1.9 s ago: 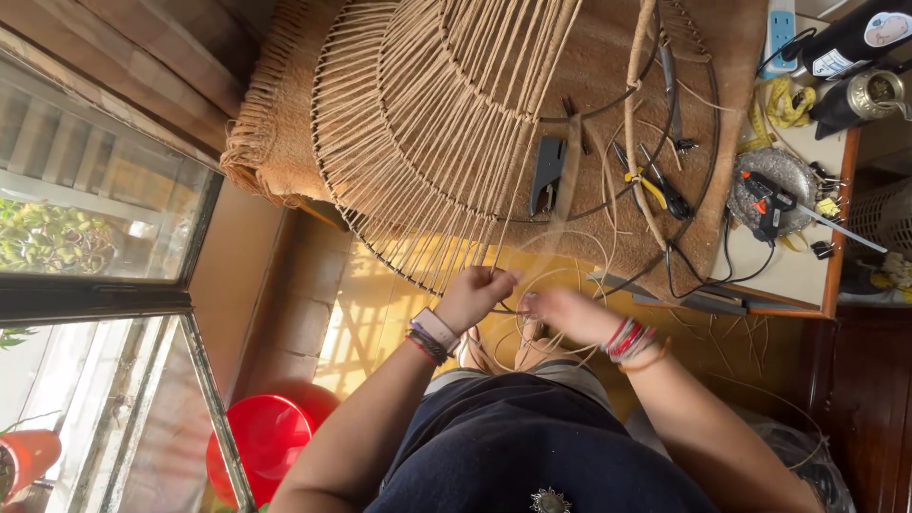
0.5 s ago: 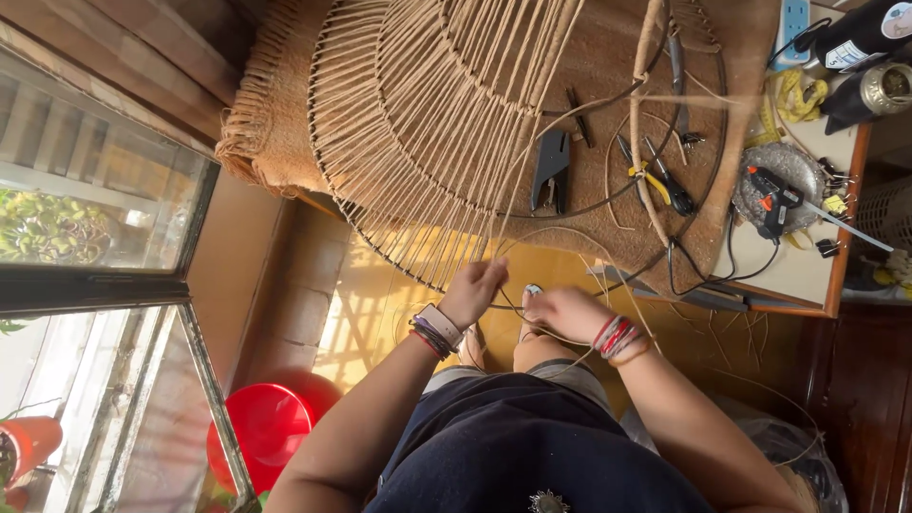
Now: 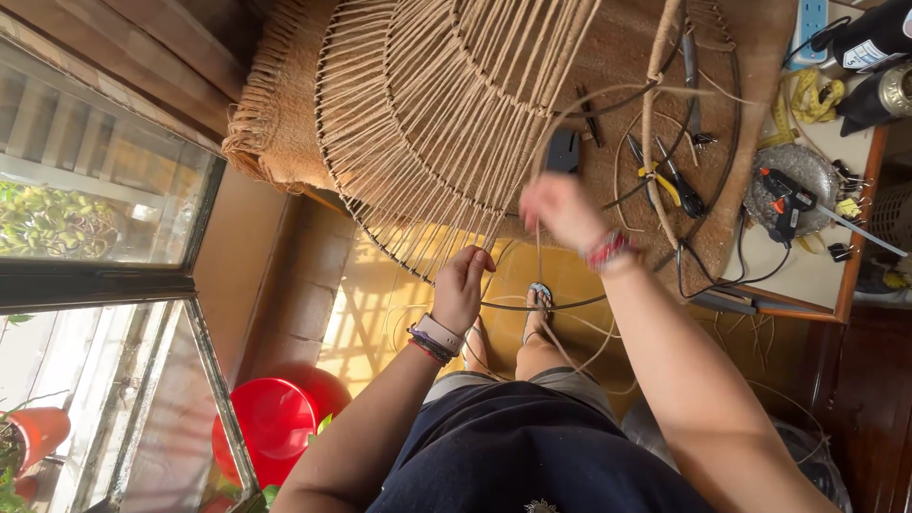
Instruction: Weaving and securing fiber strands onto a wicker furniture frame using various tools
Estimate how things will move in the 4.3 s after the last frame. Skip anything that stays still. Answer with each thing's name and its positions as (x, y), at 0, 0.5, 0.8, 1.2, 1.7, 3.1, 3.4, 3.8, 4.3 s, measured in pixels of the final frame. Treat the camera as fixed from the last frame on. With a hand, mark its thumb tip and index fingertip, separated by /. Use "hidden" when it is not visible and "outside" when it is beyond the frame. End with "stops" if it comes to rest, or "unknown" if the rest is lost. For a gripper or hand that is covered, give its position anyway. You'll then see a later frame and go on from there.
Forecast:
long tan fiber strand: (539, 249) (570, 229) (567, 228) (523, 231) (551, 239) (524, 364) (561, 285) (518, 345) (519, 357)
left hand: (480, 252)/(492, 267) (512, 231)/(513, 221) (509, 225)/(516, 225) (506, 238)/(521, 239) (549, 232)/(554, 231) (505, 290)/(512, 322) (505, 308)/(477, 325) (511, 297)/(509, 329) (505, 302)/(508, 328)
right hand: (521, 192)/(523, 208) (560, 138)/(567, 107) (560, 140)/(560, 114) (536, 211)/(527, 209) (553, 153)/(553, 156) (545, 374)/(548, 390) (672, 170)/(624, 165) (523, 353)/(513, 352) (540, 373)/(540, 390)

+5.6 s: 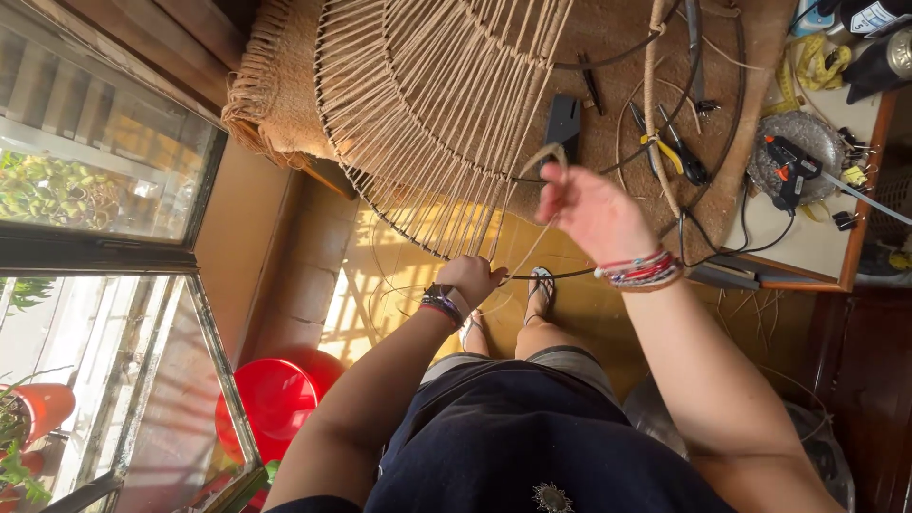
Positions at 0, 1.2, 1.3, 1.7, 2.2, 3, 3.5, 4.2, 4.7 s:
long tan fiber strand: (533, 245) (573, 214) (528, 293) (575, 213) (555, 223) (569, 238) (551, 294) (490, 315) (509, 255)
left hand: (504, 272)/(483, 284) (508, 270)/(511, 277) (518, 252)/(519, 276) (505, 273)/(502, 276) (505, 276)/(508, 277) (515, 273)/(492, 282) (505, 265)/(500, 280) (483, 268)/(489, 275) (509, 223)/(514, 229)
right hand: (583, 186)/(547, 172) (586, 230)/(569, 243) (549, 316)/(558, 338) (594, 228)/(572, 244) (571, 252)/(561, 267) (588, 187)/(559, 171) (545, 218)/(528, 186) (541, 251)/(532, 252) (503, 252)/(500, 258)

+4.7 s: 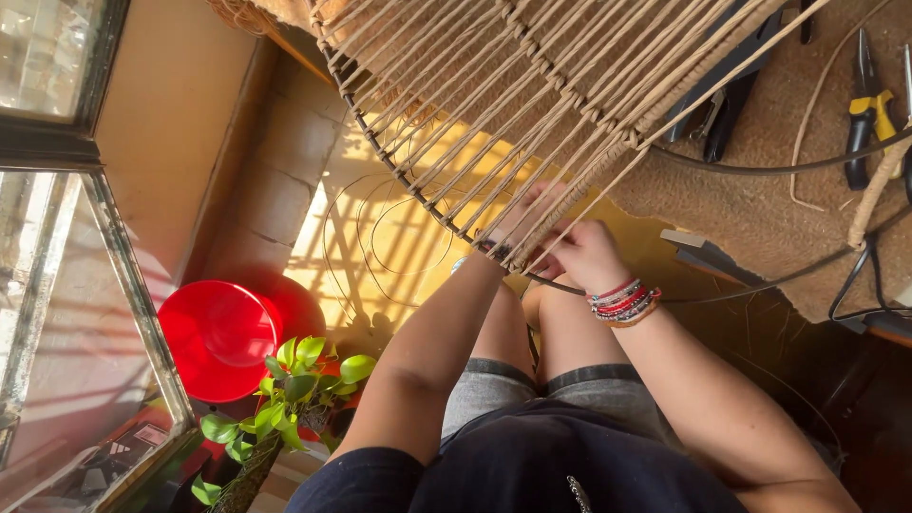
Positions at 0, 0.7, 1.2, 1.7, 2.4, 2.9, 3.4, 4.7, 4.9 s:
long tan fiber strand: (553, 245) (534, 443) (498, 383) (511, 369) (546, 378) (558, 392) (578, 396) (545, 399) (503, 403)
left hand: (567, 197)/(570, 205) (476, 315)/(493, 319) (495, 336)/(479, 334) (512, 358)/(485, 377) (502, 348)/(470, 345) (493, 341)/(465, 341) (481, 324)/(471, 322) (483, 353)/(470, 349) (498, 370)/(480, 405)
right hand: (542, 238)/(536, 245) (575, 444)/(552, 431) (519, 416)/(489, 409) (526, 411)/(529, 405) (626, 413)/(575, 347) (621, 412)/(580, 393) (694, 422)/(634, 394) (590, 415)/(546, 395) (517, 413)/(516, 399)

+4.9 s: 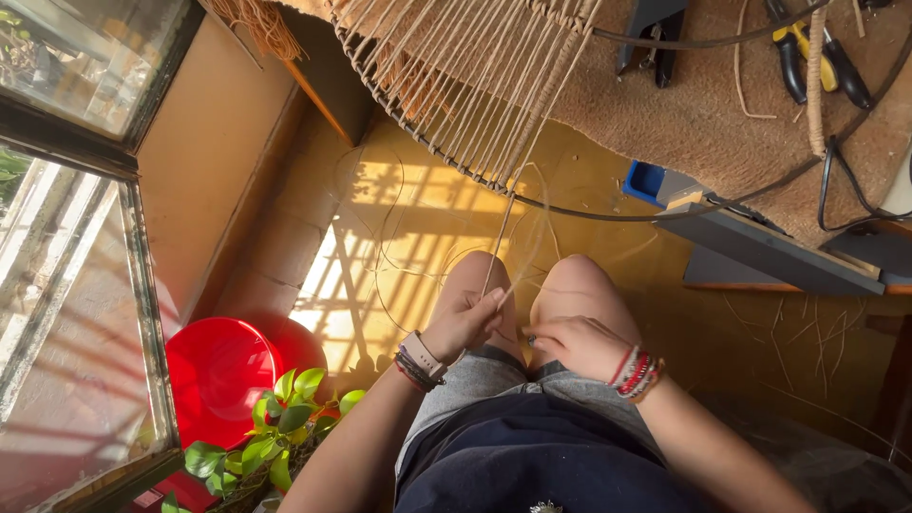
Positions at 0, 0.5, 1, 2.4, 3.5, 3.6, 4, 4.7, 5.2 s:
long tan fiber strand: (516, 331) (546, 306) (552, 336) (482, 233) (629, 17) (639, 5) (598, 111) (629, 162) (633, 148)
left hand: (506, 288)/(492, 331) (513, 309)/(478, 316) (490, 302)/(478, 294) (478, 242)/(486, 268) (612, 6)/(609, 12) outside/(605, 2) (586, 177)/(563, 216) (557, 237)/(523, 205) (578, 215)/(531, 202)
right hand: (530, 339)/(529, 337) (575, 278)/(534, 257) (601, 260)/(560, 244) (574, 242)/(565, 235) (658, 13)/(639, 27) outside (687, 59)/(604, 96) (710, 53)/(641, 43) (647, 101)/(593, 94)

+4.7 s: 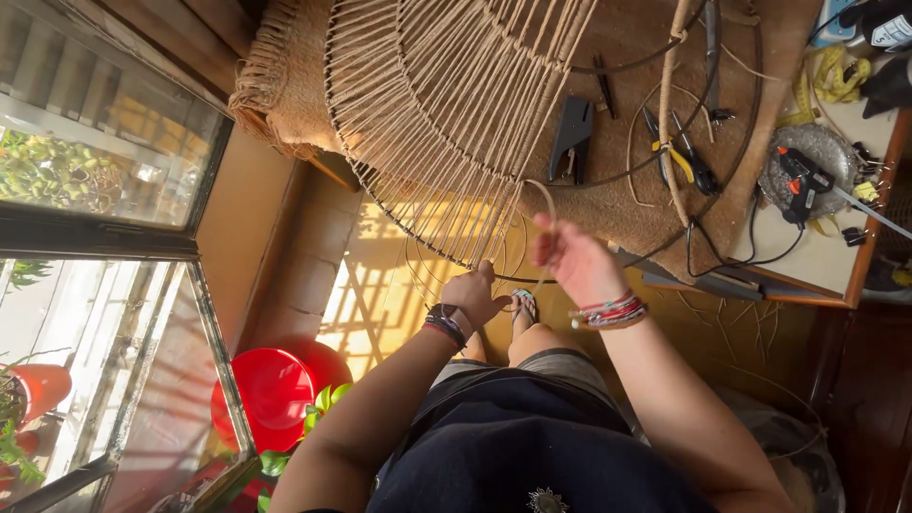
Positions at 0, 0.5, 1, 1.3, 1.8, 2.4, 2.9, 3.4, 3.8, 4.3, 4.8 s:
long tan fiber strand: (544, 268) (543, 264) (539, 274) (506, 320) (509, 313) (549, 315) (511, 334) (522, 247) (527, 246) (503, 326) (513, 328)
left hand: (510, 303)/(488, 282) (518, 298)/(491, 287) (519, 289)/(501, 289) (512, 278)/(526, 290) (510, 283)/(526, 288) (507, 268)/(517, 287) (506, 273)/(511, 289) (522, 272)/(512, 286) (502, 306)/(488, 285) (500, 259)/(516, 285) (505, 266)/(516, 287)
right hand: (570, 231)/(537, 217) (540, 256)/(516, 240) (547, 236)/(533, 236) (527, 334)/(528, 355) (533, 319)/(530, 343) (535, 336)/(532, 340) (532, 323)/(522, 333) (523, 320)/(511, 320) (554, 229)/(543, 232) (534, 335)/(530, 337) (533, 337)/(531, 346)

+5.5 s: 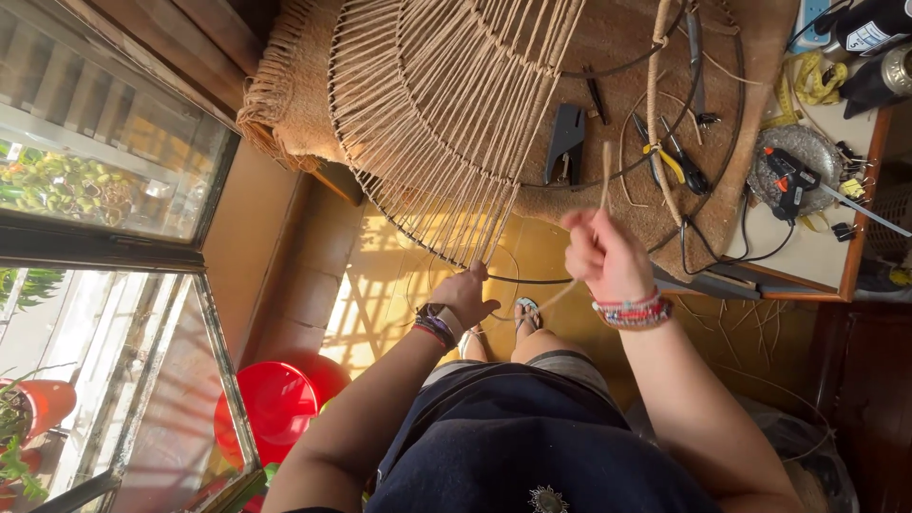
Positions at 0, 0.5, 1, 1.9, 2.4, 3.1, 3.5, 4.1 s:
long tan fiber strand: (559, 296) (555, 286) (564, 163) (586, 44) (591, 137) (516, 310) (584, 255) (550, 292)
left hand: (501, 308)/(483, 280) (497, 290)/(483, 238) (520, 252)/(512, 213) (572, 52)/(574, 48) (569, 165)/(563, 177) (536, 240)/(540, 231) (527, 261)/(507, 249) (537, 249)/(533, 256)
right hand: (603, 209)/(561, 215) (558, 233)/(534, 227) (567, 181)/(559, 183) (609, 30)/(599, 52) (634, 69)/(600, 86) (541, 313)/(557, 320) (658, 161)/(618, 166) (587, 263)/(567, 281)

